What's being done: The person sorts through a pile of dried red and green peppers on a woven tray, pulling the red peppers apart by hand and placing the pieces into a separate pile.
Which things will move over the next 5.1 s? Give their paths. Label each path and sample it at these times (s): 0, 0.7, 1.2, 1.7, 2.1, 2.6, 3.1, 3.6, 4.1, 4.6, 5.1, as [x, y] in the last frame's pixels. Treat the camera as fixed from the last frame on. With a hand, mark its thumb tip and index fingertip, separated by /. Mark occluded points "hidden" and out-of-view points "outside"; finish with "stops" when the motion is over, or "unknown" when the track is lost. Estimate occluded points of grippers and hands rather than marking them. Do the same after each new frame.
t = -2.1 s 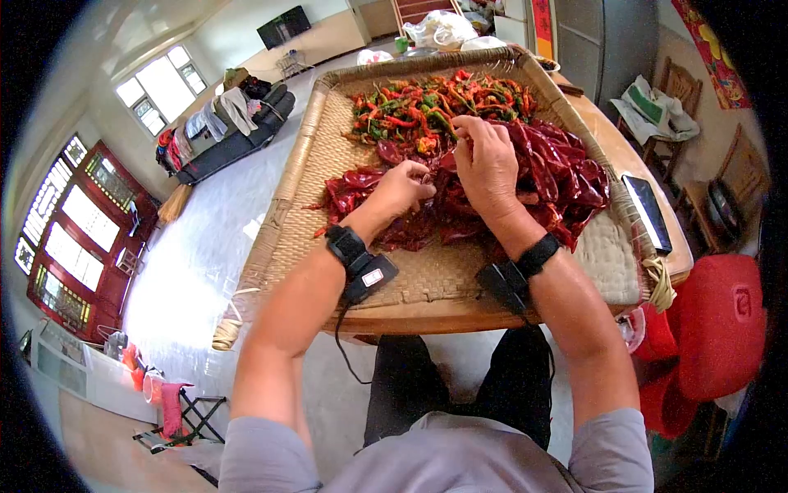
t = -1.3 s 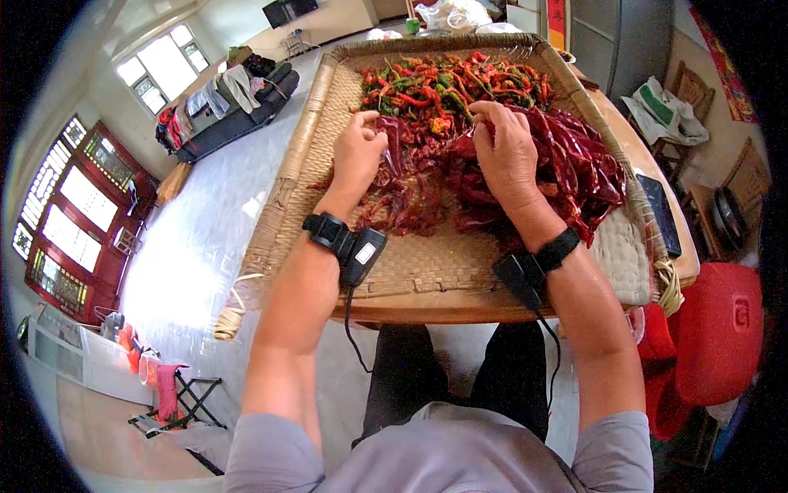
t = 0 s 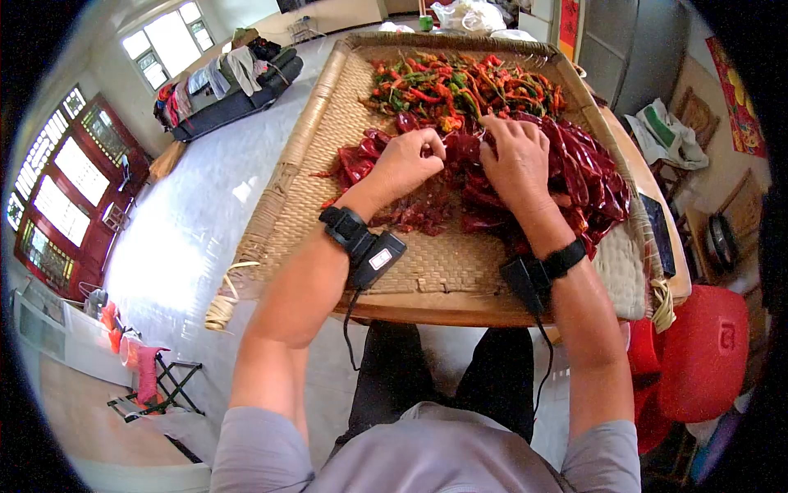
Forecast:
dried red pepper: [469, 144] [447, 138] hidden hidden hidden hidden hidden hidden hidden hidden hidden
wide dried red pepper: hidden hidden hidden [474, 166] [455, 150] [464, 148] [473, 153] [471, 157] [468, 147] hidden hidden
glossy dried red pepper: hidden hidden hidden hidden hidden hidden hidden hidden hidden [471, 157] [439, 130]
left hand: [437, 160]/[436, 154] [450, 150]/[449, 125] [374, 120]/[349, 102] [416, 133]/[421, 125] [454, 160]/[448, 129] [434, 127]/[439, 135] [410, 120]/[409, 113] [458, 147]/[461, 145] [373, 114]/[349, 101] [463, 161]/[462, 158] [416, 114]/[416, 119]
right hand: [487, 141]/[486, 125] [467, 149]/[463, 127] [470, 150]/[479, 140] [466, 181]/[472, 160] [467, 140]/[470, 130] [477, 125]/[481, 127] [484, 123]/[485, 123] [477, 123]/[471, 125] [490, 115]/[476, 119] [487, 118]/[462, 117] [476, 131]/[474, 123]

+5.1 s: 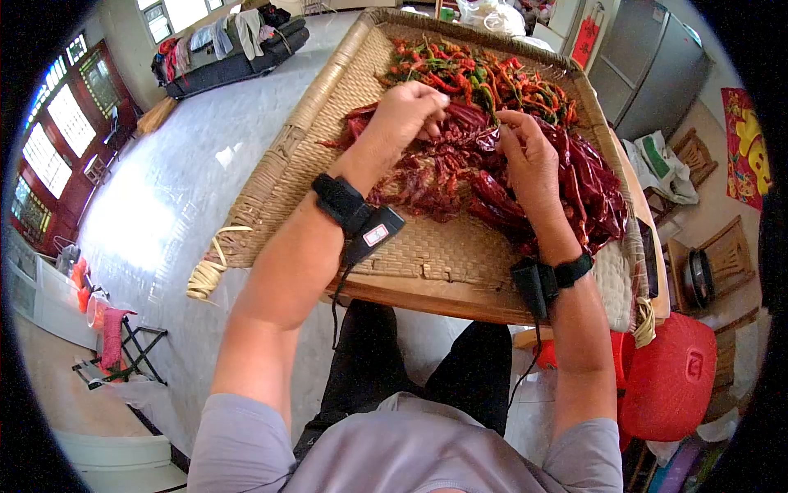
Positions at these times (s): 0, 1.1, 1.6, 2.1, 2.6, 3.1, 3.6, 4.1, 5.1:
glossy dried red pepper: [465, 118] [460, 129] [399, 113] hidden hidden hidden hidden hidden hidden
left hand: [446, 98]/[442, 103] [445, 102]/[446, 106] [390, 121]/[376, 109] [453, 122]/[441, 110] [427, 118]/[425, 95] [375, 117]/[376, 111] [437, 133]/[437, 118] [445, 150]/[445, 136] [464, 110]/[463, 126]
right hand: [502, 127]/[500, 119] [490, 132]/[498, 115] [465, 217]/[465, 189] [488, 141]/[491, 119] [536, 122]/[544, 100] [552, 152]/[546, 122] [539, 134]/[540, 116] [524, 153]/[519, 125] [470, 151]/[485, 112]

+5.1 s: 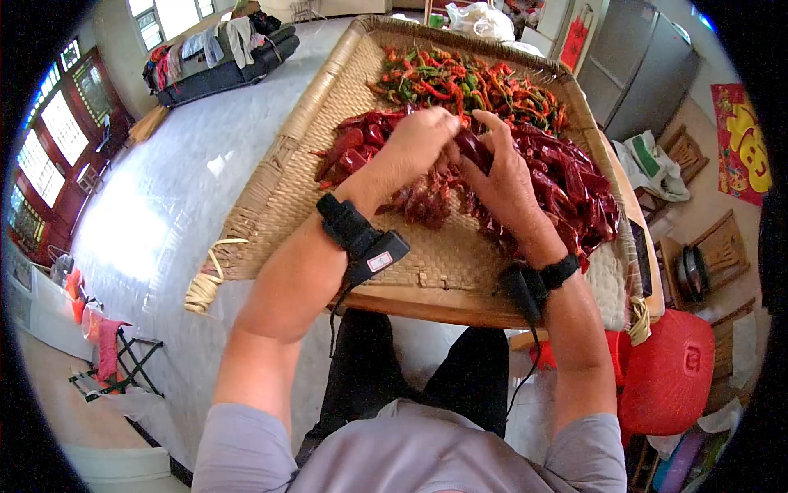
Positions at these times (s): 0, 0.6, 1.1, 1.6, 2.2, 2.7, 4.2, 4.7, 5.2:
dried red pepper: [473, 149] [373, 115] [381, 120] [353, 124] hidden hidden hidden hidden hidden
dried red pepper piece: hidden hidden [481, 156] [451, 138] hidden hidden hidden hidden hidden
left hand: [457, 119]/[456, 134] [349, 94]/[340, 97] [367, 89]/[351, 78] [445, 114]/[431, 123] [346, 94]/[314, 87] [463, 126]/[448, 114] [387, 100]/[381, 84] [478, 161]/[475, 144] [477, 146]/[477, 146]
right hand: [463, 159]/[478, 120] [485, 158]/[472, 139] [479, 151]/[483, 146] [472, 143]/[477, 126] [497, 164]/[504, 151] [489, 137]/[492, 128] [480, 183]/[493, 170] [488, 137]/[489, 136] [482, 138]/[481, 127]

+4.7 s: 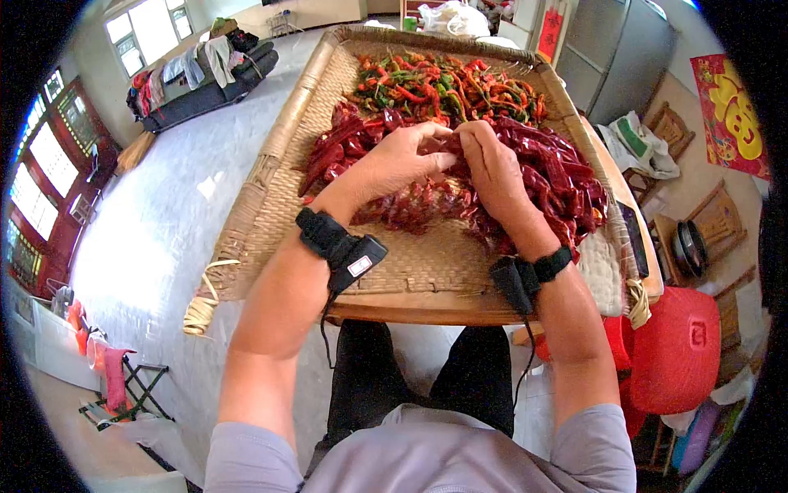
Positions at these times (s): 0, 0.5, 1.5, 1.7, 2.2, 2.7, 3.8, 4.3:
long dried red pepper: hidden hidden hidden hidden [479, 136] [465, 136] [469, 105] [439, 123]
left hand: [455, 161]/[452, 144] [453, 147]/[454, 146] [341, 117]/[335, 95] [352, 114]/[348, 92] [380, 116]/[383, 103] [397, 123]/[403, 115] [373, 114]/[370, 120] [435, 128]/[428, 112]
right hand: [463, 136]/[465, 135] [457, 138]/[455, 127] [476, 166]/[484, 164] [477, 165]/[487, 157] [477, 164]/[483, 147] [478, 159]/[483, 144] [475, 130]/[476, 119] [462, 136]/[463, 122]

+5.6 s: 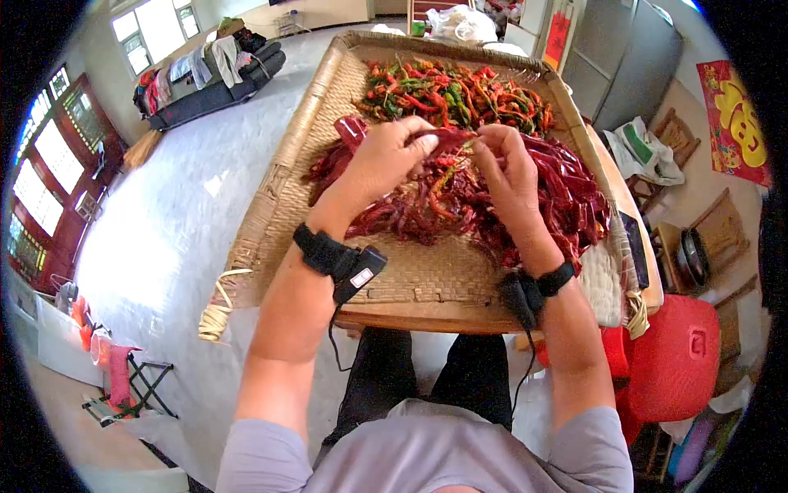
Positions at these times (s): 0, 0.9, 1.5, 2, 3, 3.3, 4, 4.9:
long dried red pepper: [446, 138] [399, 143] [392, 144] hidden hidden hidden hidden hidden
dried red pepper: hidden hidden hidden hidden [498, 180] [496, 176] [467, 176] [338, 173]
left hand: [435, 145]/[432, 138] [383, 155]/[373, 137] [378, 162]/[373, 146] [404, 195]/[399, 182] [398, 203]/[394, 184] [439, 211]/[433, 193] [462, 179]/[457, 173] [329, 179]/[311, 159]
right hand: [477, 147]/[481, 135] [482, 147]/[480, 140] [498, 150]/[498, 137] [542, 164]/[538, 148] [501, 198]/[506, 180] [508, 191]/[505, 171] [464, 186]/[466, 165] [500, 157]/[501, 143]

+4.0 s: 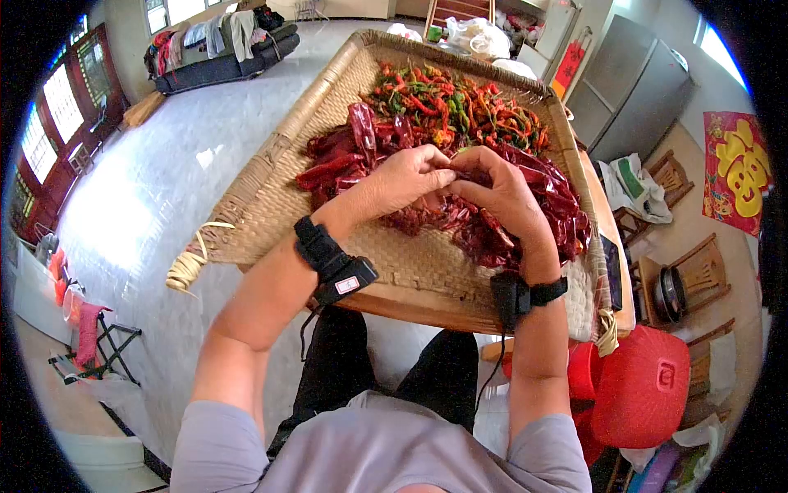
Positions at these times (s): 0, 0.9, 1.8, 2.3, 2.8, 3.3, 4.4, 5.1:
dried red pepper: [458, 176] [336, 155] [341, 157] [330, 168] [330, 168] [330, 168] hidden hidden
dried red pepper: hidden hidden hidden hidden [576, 195] [404, 218] [334, 171] hidden
dried red pepper: hidden hidden hidden hidden hidden hidden [532, 243] [393, 194]
left hand: [453, 176]/[449, 171] [328, 157]/[314, 136] [334, 174]/[335, 147] [422, 264]/[419, 248] [415, 258]/[416, 242] [407, 246]/[392, 194] [381, 221]/[354, 170] [392, 222]/[395, 212]
right hand: [454, 182]/[459, 164] [492, 162]/[495, 150] [550, 176]/[549, 167] [555, 210]/[564, 202] [581, 189]/[581, 184] [396, 222]/[397, 195] [524, 256]/[535, 244] [414, 217]/[412, 189]

